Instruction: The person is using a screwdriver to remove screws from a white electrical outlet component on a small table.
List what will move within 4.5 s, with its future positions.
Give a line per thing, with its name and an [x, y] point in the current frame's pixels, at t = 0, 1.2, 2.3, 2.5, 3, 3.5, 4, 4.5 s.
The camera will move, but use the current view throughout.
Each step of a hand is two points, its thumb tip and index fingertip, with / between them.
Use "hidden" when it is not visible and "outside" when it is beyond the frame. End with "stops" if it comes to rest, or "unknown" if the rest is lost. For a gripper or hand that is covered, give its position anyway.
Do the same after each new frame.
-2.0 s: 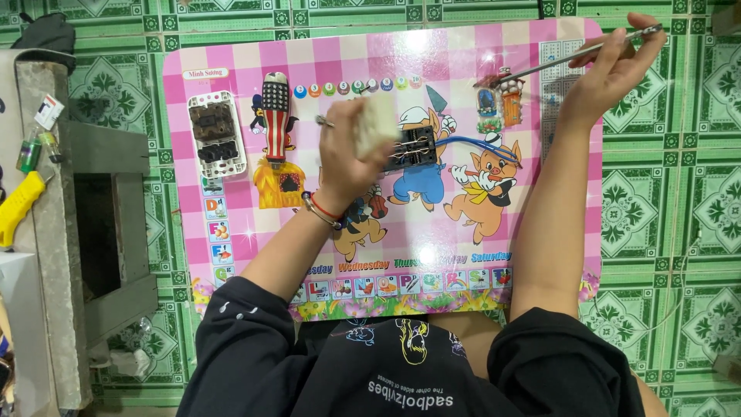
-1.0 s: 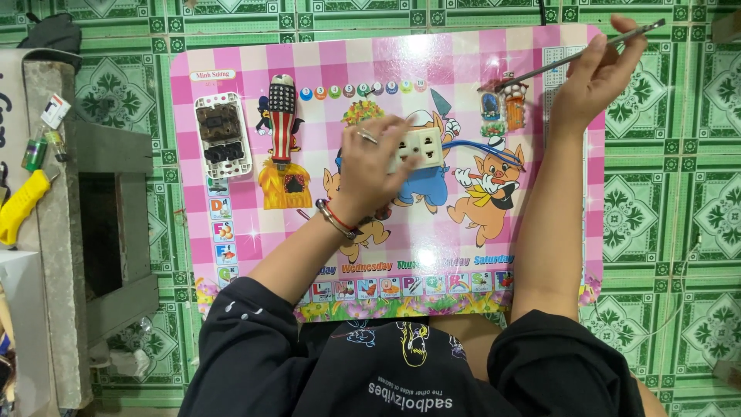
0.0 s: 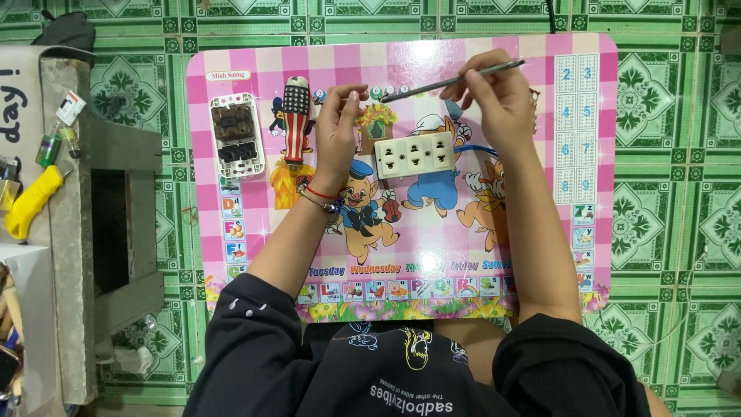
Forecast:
long metal screwdriver shaft: [454, 81] [492, 99] [457, 123] [457, 130] stops
left hand: [354, 98]/[367, 89] [350, 95]/[369, 94] [354, 94]/[370, 95] [361, 98]/[376, 94] [413, 165]/[415, 134] stops
right hand: [469, 73]/[465, 71] [516, 78]/[508, 76] [443, 115]/[443, 99] [448, 135]/[443, 118] [444, 129]/[454, 114] [433, 121]/[460, 114] [439, 127]/[458, 107] [449, 138]/[457, 131]

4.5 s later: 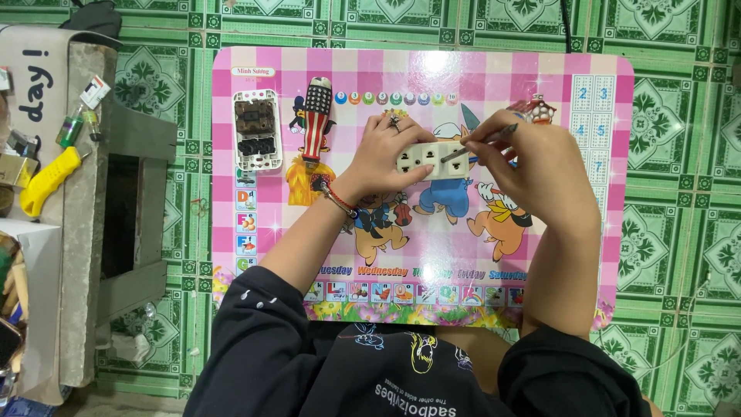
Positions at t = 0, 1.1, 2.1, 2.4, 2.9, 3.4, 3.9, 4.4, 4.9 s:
long metal screwdriver shaft: [478, 142] [475, 138] [476, 146] [476, 147] [479, 147] [478, 147] [507, 143] [480, 147] [480, 145]
right hand: [472, 147]/[480, 140] [459, 126]/[482, 140] [472, 137]/[481, 125] [479, 136]/[486, 129] [483, 138]/[494, 125] [478, 135]/[491, 127] [516, 133]/[533, 120] [486, 137]/[498, 120] [485, 136]/[498, 119]

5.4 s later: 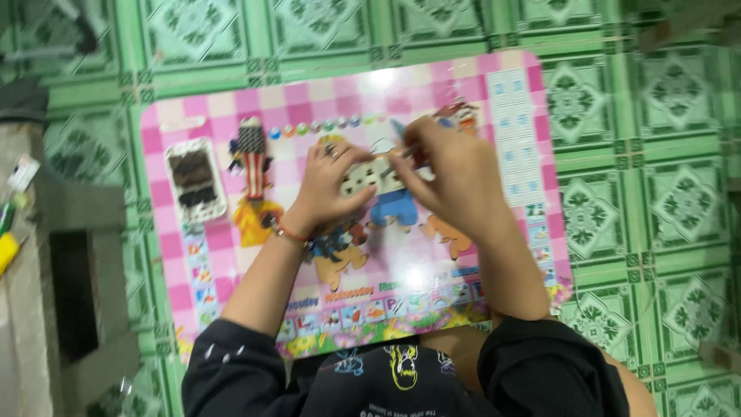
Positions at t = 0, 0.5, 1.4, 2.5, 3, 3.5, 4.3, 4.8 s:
white three-socket outlet cover: [368, 178] [375, 176] [374, 179] [380, 176] [381, 176] [333, 140] [377, 177] [379, 177]
long metal screwdriver shaft: [410, 151] [410, 159] [418, 156] [465, 90] [468, 89] [471, 87] [448, 110] [447, 111]
left hand: [381, 191]/[374, 159] [390, 188]/[387, 161] [386, 189]/[385, 171] [395, 187]/[376, 148] [393, 195]/[379, 151] [336, 148]/[334, 128] [403, 187]/[377, 147] [405, 189]/[380, 141]
right hand: [396, 160]/[407, 144] [414, 144]/[418, 137] [425, 142]/[435, 123] [494, 63]/[502, 56] [495, 63]/[503, 53] [513, 56]/[508, 57] [480, 83]/[478, 83] [484, 82]/[480, 82]

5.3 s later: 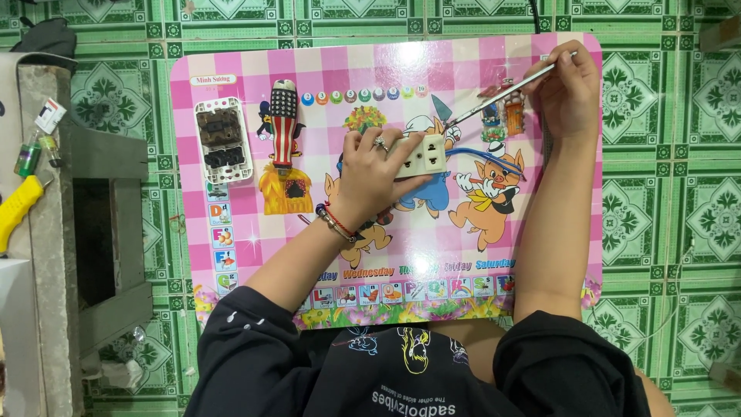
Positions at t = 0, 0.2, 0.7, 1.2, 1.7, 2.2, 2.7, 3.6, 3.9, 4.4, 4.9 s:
long metal screwdriver shaft: [512, 89] [503, 98] [481, 112] [477, 110] [487, 97] [483, 106] [481, 104] [456, 132] [445, 131] [450, 134] [443, 135]
left hand: [435, 172]/[421, 131] [433, 172]/[419, 130] [432, 172]/[420, 131] [433, 173]/[421, 129] [435, 172]/[421, 144] [429, 168]/[415, 154] [428, 168]/[413, 156] [434, 186]/[430, 158] [431, 187]/[431, 156] [431, 189]/[434, 157] [434, 194]/[434, 156]
right hand: [562, 55]/[555, 59] [558, 60]/[552, 62] [528, 76]/[526, 76] [520, 75]/[519, 76] [535, 58]/[533, 63] [534, 64]/[528, 67] [518, 59]/[518, 61] [438, 113]/[480, 114] [447, 117]/[436, 94] [439, 104]/[467, 126] [433, 116]/[436, 99]

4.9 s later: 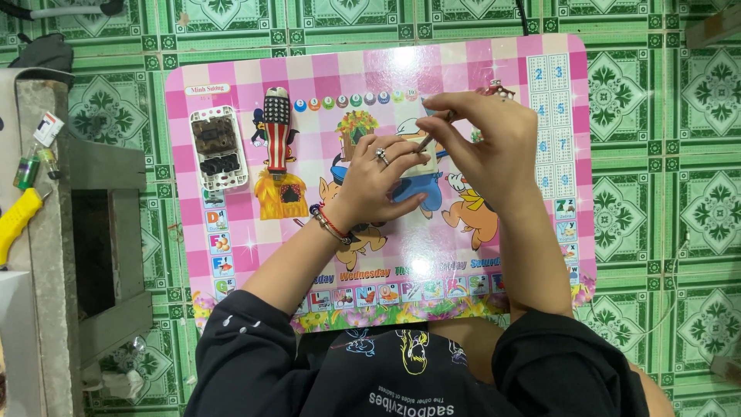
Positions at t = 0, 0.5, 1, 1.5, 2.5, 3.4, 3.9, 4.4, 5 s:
right hand: [423, 116]/[426, 99] [446, 108]/[430, 98] [441, 113]/[442, 118] [449, 101]/[482, 153] [428, 102]/[455, 131] [440, 108]/[433, 109] [420, 119]/[435, 129] [433, 119]/[420, 106] [419, 128]/[423, 125]

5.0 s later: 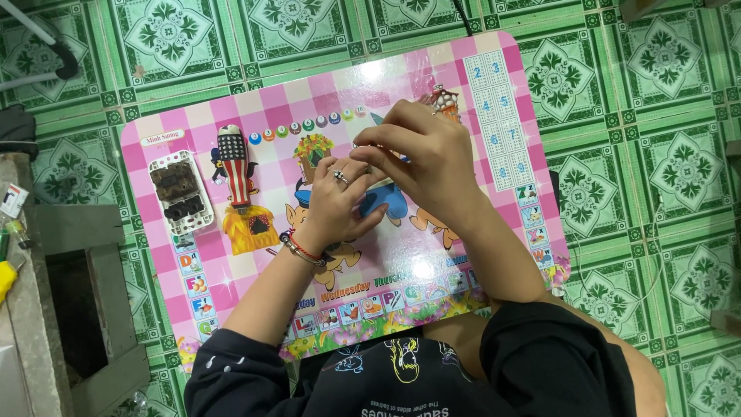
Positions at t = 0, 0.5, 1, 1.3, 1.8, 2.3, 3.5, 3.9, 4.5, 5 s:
white three-socket outlet cover: [368, 176] [368, 176] [369, 175] [369, 175] [368, 175] [368, 174] [367, 175] [364, 165] [359, 173] [352, 180]
long metal screwdriver shaft: hidden hidden [376, 154] [376, 154] [374, 146] [373, 146] [372, 146] [365, 138] [364, 154] [365, 153]
left hand: [390, 204]/[387, 174] [390, 203]/[383, 175] [390, 206]/[387, 169] [391, 206]/[388, 169] [390, 204]/[386, 168] [388, 203]/[385, 167] [389, 203]/[386, 166] [386, 194]/[381, 158] [382, 191]/[377, 169] [380, 190]/[374, 173]
right hand: [356, 145]/[360, 142] [354, 143]/[367, 143] [362, 132]/[356, 124] [370, 132]/[358, 119] [368, 134]/[369, 124] [374, 129]/[369, 121] [382, 127]/[369, 124] [369, 122]/[353, 115] [367, 131]/[362, 128] [381, 121]/[367, 118]

